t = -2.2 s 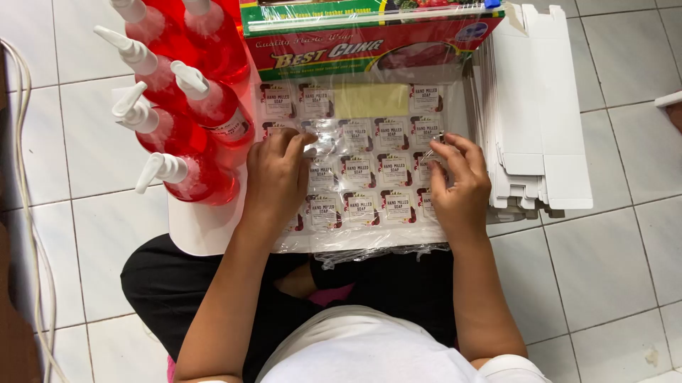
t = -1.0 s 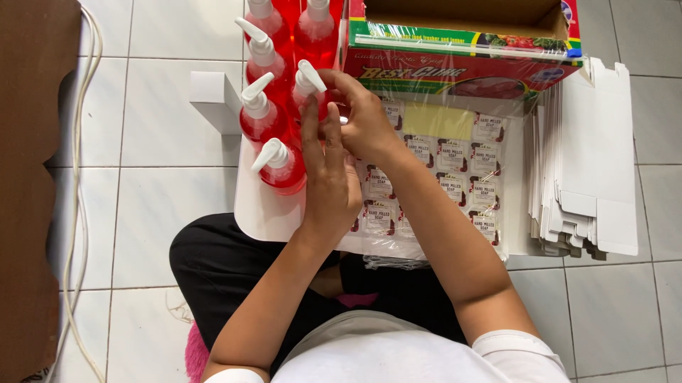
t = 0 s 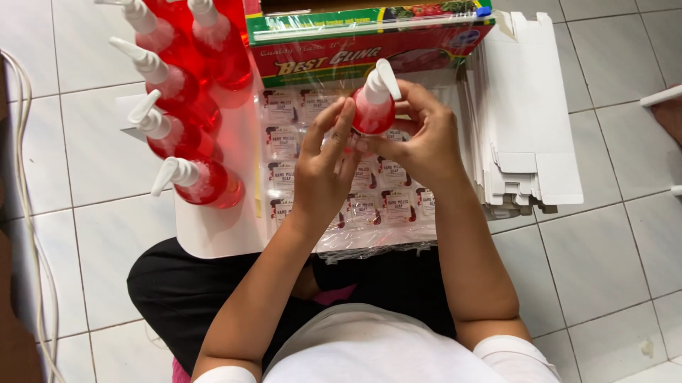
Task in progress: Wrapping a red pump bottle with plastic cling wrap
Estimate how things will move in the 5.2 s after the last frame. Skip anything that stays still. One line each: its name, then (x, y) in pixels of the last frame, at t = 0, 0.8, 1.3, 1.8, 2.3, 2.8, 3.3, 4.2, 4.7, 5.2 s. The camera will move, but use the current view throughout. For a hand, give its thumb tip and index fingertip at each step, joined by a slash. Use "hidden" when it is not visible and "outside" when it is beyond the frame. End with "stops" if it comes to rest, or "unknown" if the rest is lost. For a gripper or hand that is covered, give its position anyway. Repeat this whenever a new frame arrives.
red pump bottle: (373, 115) (376, 153) (373, 152) (376, 150) (374, 155) (374, 154) (375, 155) (378, 147) stops
left hand: (367, 139)/(356, 104) (372, 175)/(358, 126) (372, 182)/(354, 132) (371, 186)/(354, 130) (368, 185)/(357, 137) (367, 186)/(358, 135) (358, 188)/(355, 134) (359, 189)/(355, 131) (356, 180)/(345, 125) (344, 182)/(342, 164)
right hand: (357, 142)/(380, 84) (366, 180)/(386, 122) (367, 185)/(380, 128) (368, 184)/(383, 125) (367, 183)/(380, 128) (368, 187)/(380, 133) (369, 187)/(382, 132) (371, 179)/(388, 125) (369, 179)/(388, 127) (382, 184)/(409, 136)

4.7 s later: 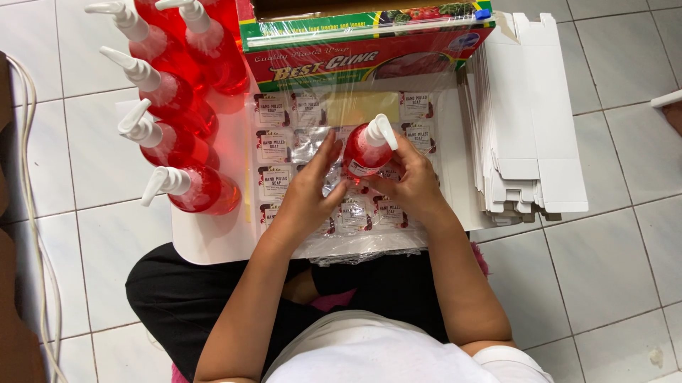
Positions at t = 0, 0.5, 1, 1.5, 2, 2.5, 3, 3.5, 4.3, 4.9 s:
clear cling wrap sheet: (362, 204) (362, 204) (358, 202) (360, 204) (366, 210) (367, 209) (374, 212) (387, 215) (380, 200) (382, 176)
left hand: (348, 185)/(334, 131) (335, 188)/(333, 170) (338, 205)/(347, 196) (359, 270)/(354, 236) (338, 255)/(350, 241) (341, 256)/(342, 251) (334, 255)/(342, 249) (320, 215)/(327, 217) (315, 195)/(322, 198) (320, 158)/(320, 152)
right hand: (361, 184)/(379, 131) (373, 189)/(399, 140) (374, 203)/(372, 195) (383, 214)/(383, 208) (377, 231)/(379, 215) (374, 240)/(376, 229) (432, 234)/(417, 231) (432, 213)/(438, 212) (440, 189)/(444, 184) (451, 133)/(452, 133)

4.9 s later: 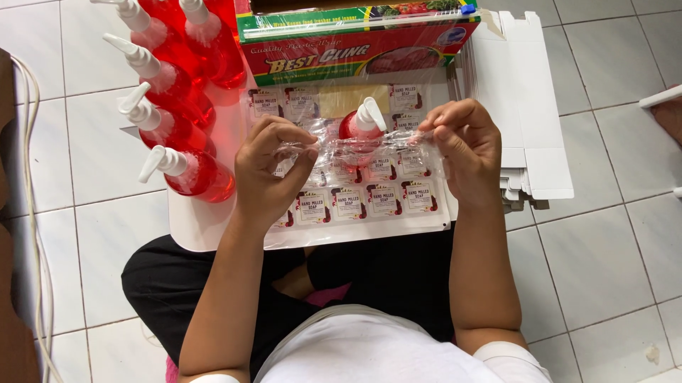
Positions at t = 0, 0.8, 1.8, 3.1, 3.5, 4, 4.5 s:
clear cling wrap sheet: (368, 151) (374, 154) (380, 147) (388, 146) (391, 139) (394, 135) (394, 133)
left hand: (314, 147)/(314, 140) (340, 150)/(334, 137) (345, 146)/(335, 146) (347, 143)/(342, 137) (355, 122)/(342, 118) (379, 151)/(341, 118) (363, 111)/(349, 110)
right hand: (439, 125)/(441, 126) (460, 118)/(463, 117) (469, 106)/(470, 107) (490, 105)/(487, 103) (488, 110)/(495, 102) (499, 72)/(495, 75) (425, 136)/(453, 63)

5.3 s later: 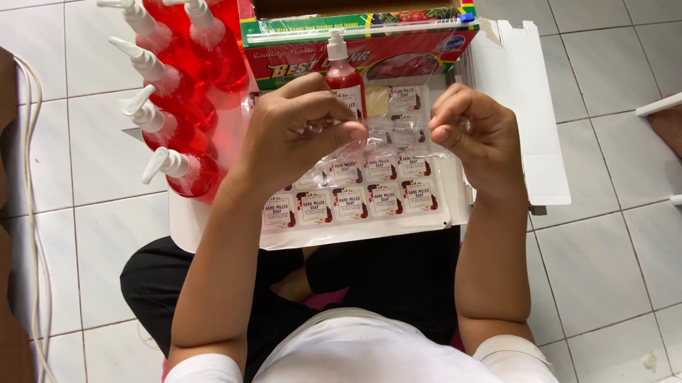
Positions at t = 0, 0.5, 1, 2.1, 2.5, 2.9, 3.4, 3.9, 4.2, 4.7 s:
red pump bottle: (345, 96) (345, 110) (342, 103) (351, 145) (354, 149) (354, 156) (360, 147) stops
clear cling wrap sheet: (384, 138) (362, 126) (365, 153) (360, 193) (361, 201) (362, 202) (380, 170) (381, 147) (385, 144) (390, 141)
left hand: (364, 134)/(352, 127) (333, 59)/(325, 80) (358, 159)/(366, 150) (369, 240)/(370, 233) (376, 270)/(373, 261) (373, 273)/(370, 265) (351, 180)/(348, 182) (350, 116)/(351, 124) (351, 103)/(345, 111) (346, 97)/(341, 106)
right hand: (429, 131)/(437, 130) (390, 77)/(392, 81) (340, 74)/(356, 62) (357, 127)/(369, 102) (361, 130)/(380, 104) (361, 150)/(377, 125) (406, 184)/(403, 162) (407, 146)/(412, 146) (421, 137)/(420, 130) (435, 129)/(435, 110)

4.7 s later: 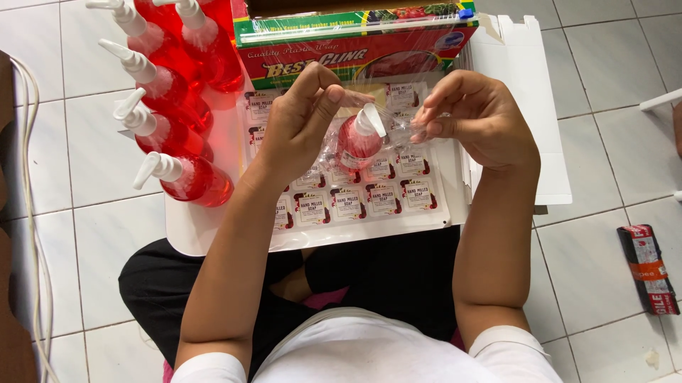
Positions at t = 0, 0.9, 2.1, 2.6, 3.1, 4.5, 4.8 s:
red pump bottle: (358, 143) (358, 143) (358, 143) (358, 144) (357, 143) (348, 106) (350, 107)
clear cling wrap sheet: (387, 136) (391, 132) (385, 123) (388, 119) (386, 115) (366, 103) (366, 110)
left hand: (342, 91)/(337, 100) (339, 92)/(333, 101) (338, 88)/(337, 98) (337, 82)/(334, 95) (331, 77)/(335, 86) (305, 22)/(309, 45) (305, 21)/(312, 38)
right hand: (434, 123)/(433, 104) (450, 104)/(474, 83) (420, 80)/(428, 71) (443, 108)/(448, 53) (442, 68)/(451, 62) (393, 50)/(397, 50) (395, 30)/(397, 32)

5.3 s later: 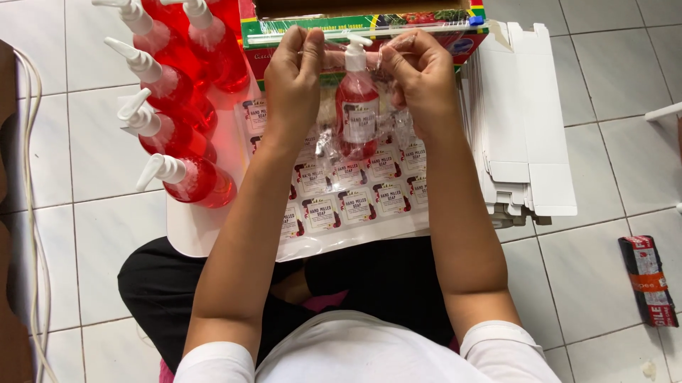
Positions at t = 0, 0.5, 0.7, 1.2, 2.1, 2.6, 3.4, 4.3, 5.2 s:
red pump bottle: (358, 114) (358, 142) (361, 146) (362, 150) (360, 144) (358, 147) (357, 149) (362, 148) (365, 148)
clear cling wrap sheet: (367, 122) (369, 147) (374, 147) (382, 133) (363, 140) (357, 139) (360, 140) (375, 138) (367, 131)
left hand: (317, 35)/(323, 53) (338, 108)/(340, 126) (332, 110)/(340, 125) (341, 85)/(348, 96) (370, 83)/(359, 93) (344, 68)/(361, 56) (347, 92)/(357, 93) (381, 154)/(383, 122) (361, 99)/(378, 74)
right hand: (383, 49)/(385, 53) (396, 112)/(404, 114) (409, 120)/(416, 120) (438, 85)/(439, 87) (374, 86)/(372, 104) (369, 107)/(368, 111) (400, 96)/(389, 113) (385, 66)/(390, 80) (372, 64)/(369, 66)

